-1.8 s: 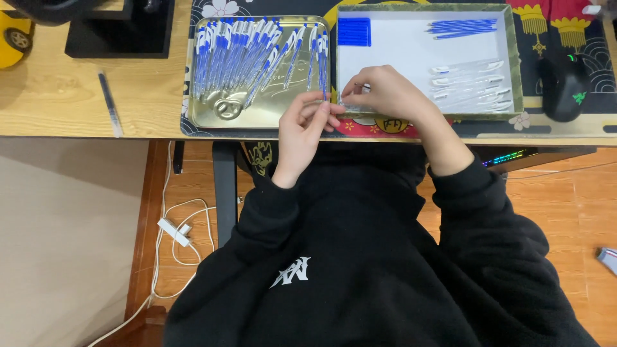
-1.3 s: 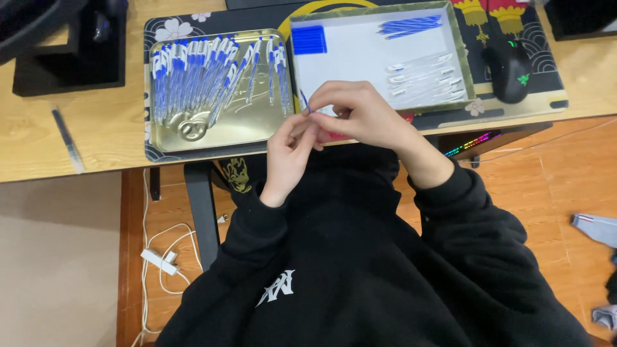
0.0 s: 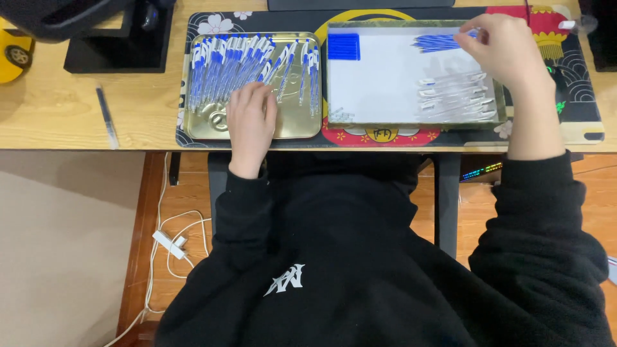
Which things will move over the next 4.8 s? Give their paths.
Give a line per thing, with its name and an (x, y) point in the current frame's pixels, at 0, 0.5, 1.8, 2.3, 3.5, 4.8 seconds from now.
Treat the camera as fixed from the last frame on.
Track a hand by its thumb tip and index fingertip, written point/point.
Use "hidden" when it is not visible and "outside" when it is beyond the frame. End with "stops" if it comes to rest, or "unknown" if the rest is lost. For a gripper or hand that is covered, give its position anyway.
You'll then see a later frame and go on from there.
clear pen barrel with white clip: (277, 65) (270, 71) (345, 142) (355, 146) stops
blue pen cap: hidden hidden (357, 125) (335, 128) (340, 142) (343, 138)
left hand: (271, 96)/(272, 88) (258, 92)/(260, 72) (355, 142)/(352, 126) (347, 140)/(347, 119) (350, 146)/(355, 134) (352, 147)/(355, 129)
right hand: (459, 36)/(463, 32) (465, 80)/(450, 81) (417, 135)/(395, 133) (384, 147)/(368, 145) (379, 152)/(360, 151) (399, 153)/(377, 157)

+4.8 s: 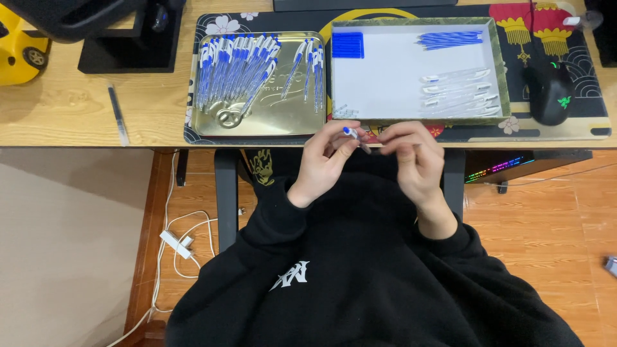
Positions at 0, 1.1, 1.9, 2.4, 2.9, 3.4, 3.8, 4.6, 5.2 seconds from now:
clear pen barrel with white clip: (357, 139) (364, 143) (313, 106) (322, 116) (339, 156) (360, 140) (377, 91) (401, 31) (395, 40)
blue pen cap: (347, 131) (388, 128) hidden hidden hidden hidden hidden hidden hidden
thin blue ink refill: hidden hidden hidden hidden (341, 163) (365, 147) (374, 95) (356, 88) (355, 87)
left hand: (357, 140)/(360, 122) (367, 145)/(380, 128) (314, 111)/(320, 91) (321, 117)/(329, 108) (318, 119)/(327, 112) (332, 118)/(338, 113) (347, 126)/(353, 117) (346, 125)/(351, 116) (344, 121)/(346, 115)
right hand: (402, 143)/(381, 148) (400, 133)/(406, 127) (355, 34)/(357, 34) (350, 30)/(351, 31) (349, 142)/(346, 123) (350, 137)/(348, 126) (364, 107)/(360, 92) (395, 8)/outside (364, 54)/(374, 68)

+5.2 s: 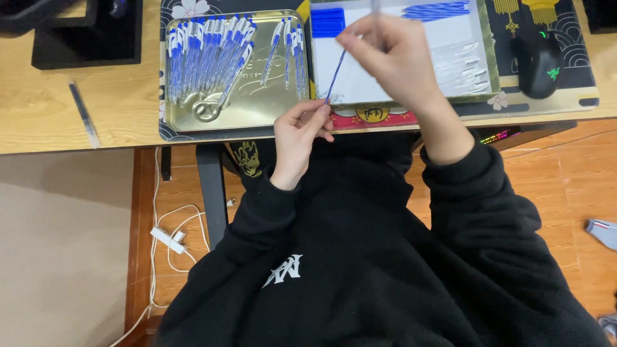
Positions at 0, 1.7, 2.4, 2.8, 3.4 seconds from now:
clear pen barrel with white clip: (376, 19) hidden hidden (473, 12) (461, 65)
thin blue ink refill: (336, 73) (429, 15) (432, 16) hidden hidden
left hand: (327, 110)/(329, 104) (325, 110)/(330, 105) (333, 116)/(339, 111) (330, 113)/(338, 113) (336, 111)/(346, 111)
right hand: (343, 37)/(356, 52) (445, 36)/(447, 21) (451, 21)/outside (465, 13)/(485, 22) (467, 66)/(462, 63)

